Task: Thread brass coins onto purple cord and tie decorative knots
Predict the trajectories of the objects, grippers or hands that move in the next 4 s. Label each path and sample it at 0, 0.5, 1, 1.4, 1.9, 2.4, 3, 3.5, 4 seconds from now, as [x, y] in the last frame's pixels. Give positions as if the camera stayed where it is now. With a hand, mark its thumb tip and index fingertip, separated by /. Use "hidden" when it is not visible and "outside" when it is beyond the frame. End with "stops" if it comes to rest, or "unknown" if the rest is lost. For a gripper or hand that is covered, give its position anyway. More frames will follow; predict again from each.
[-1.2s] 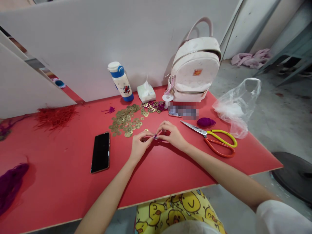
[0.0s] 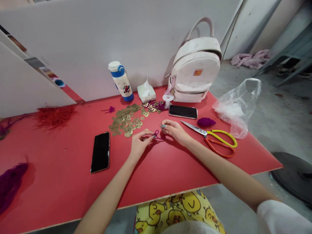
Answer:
left hand: [156, 136]/[154, 135] [155, 136]/[155, 135] [155, 136]/[155, 135] [155, 136]/[155, 135] [155, 135]/[154, 134] [156, 137]/[156, 136] [155, 138]/[153, 136] [156, 140]/[157, 139] [160, 142]/[163, 141]
right hand: [162, 127]/[162, 127] [164, 132]/[158, 128] [165, 130]/[158, 127] [175, 113]/[169, 112] [154, 139]/[155, 139] [154, 141]/[153, 140] [161, 128]/[161, 135] [164, 124]/[162, 128] [164, 123]/[162, 127]

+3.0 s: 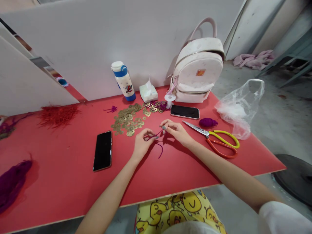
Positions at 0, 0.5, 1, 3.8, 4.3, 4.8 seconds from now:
left hand: [157, 137]/[155, 136] [158, 139]/[159, 138] [162, 142]/[164, 141] unknown
right hand: [163, 127]/[163, 134] [166, 124]/[164, 127] [166, 122]/[164, 126] [166, 124]/[166, 130] [166, 124]/[166, 130] [165, 125]/[162, 124]

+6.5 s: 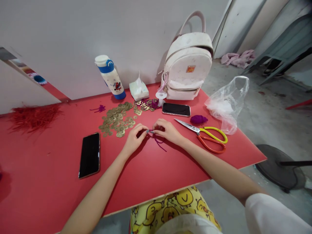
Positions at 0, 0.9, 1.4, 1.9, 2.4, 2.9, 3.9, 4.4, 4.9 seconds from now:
purple cord with threaded brass coins: [151, 133] [147, 131] [150, 134] [149, 134] [146, 135] [140, 129] [151, 131] stops
left hand: [148, 130]/[149, 133] [146, 130]/[145, 133] [151, 135]/[151, 138] [149, 133]/[149, 135] [144, 132]/[144, 135] [139, 126]/[139, 127] [148, 131]/[150, 131] stops
right hand: [152, 131]/[154, 132] [150, 136]/[149, 136] [152, 130]/[152, 134] [147, 138]/[151, 138] [159, 118]/[162, 128] [146, 139]/[141, 135] [156, 125]/[155, 131] [156, 123]/[155, 128] [153, 130]/[151, 130]

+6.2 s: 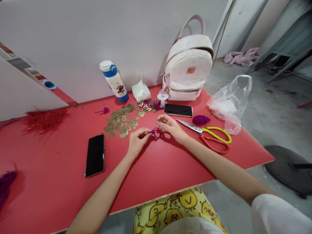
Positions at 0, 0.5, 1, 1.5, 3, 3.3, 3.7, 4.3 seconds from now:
left hand: [152, 133]/[153, 133] [151, 133]/[152, 132] [148, 131]/[149, 130] [152, 133]/[152, 133] [155, 137]/[156, 135] [154, 135]/[154, 137] [149, 130]/[150, 134] [155, 138]/[157, 138]
right hand: [158, 125]/[158, 121] [169, 113]/[164, 113] [152, 135]/[152, 133] [152, 138]/[150, 138] [164, 117]/[163, 124] [164, 117]/[162, 120] [157, 127]/[155, 131] [156, 131]/[156, 137]

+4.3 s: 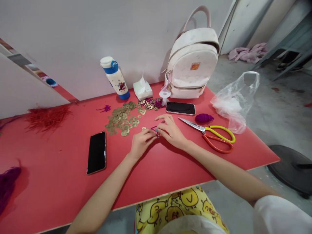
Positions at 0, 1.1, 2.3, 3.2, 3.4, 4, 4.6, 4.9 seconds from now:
purple cord with threaded brass coins: [156, 131] [155, 133] [147, 129] [155, 131] stops
left hand: [157, 136]/[158, 137] [153, 132]/[154, 134] [146, 127]/[147, 130] [153, 131]/[154, 132] [153, 131]/[155, 131] [153, 130]/[154, 132] [154, 132]/[156, 134] [154, 132]/[156, 134]
right hand: [157, 130]/[157, 135] [155, 131]/[156, 133] [151, 139]/[147, 131] [158, 128]/[157, 133] [160, 125]/[158, 129] [160, 123]/[160, 128] [155, 130]/[156, 130] [155, 131]/[157, 132]

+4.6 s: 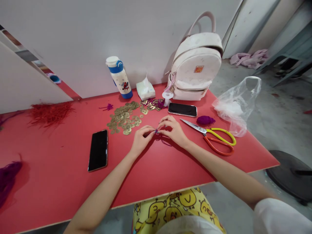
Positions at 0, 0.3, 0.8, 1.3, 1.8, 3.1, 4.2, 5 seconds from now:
left hand: [156, 131]/[157, 133] [156, 132]/[158, 134] [155, 131]/[158, 132] [155, 131]/[158, 132] [155, 132]/[157, 132] [153, 128]/[153, 127] [156, 133]/[154, 129] [157, 134]/[156, 133]
right hand: [157, 130]/[157, 130] [157, 131]/[158, 131] [159, 127]/[160, 129] [159, 130]/[158, 129] [165, 120]/[165, 121] [154, 138]/[155, 138] [163, 122]/[162, 126] [171, 114]/[170, 119]

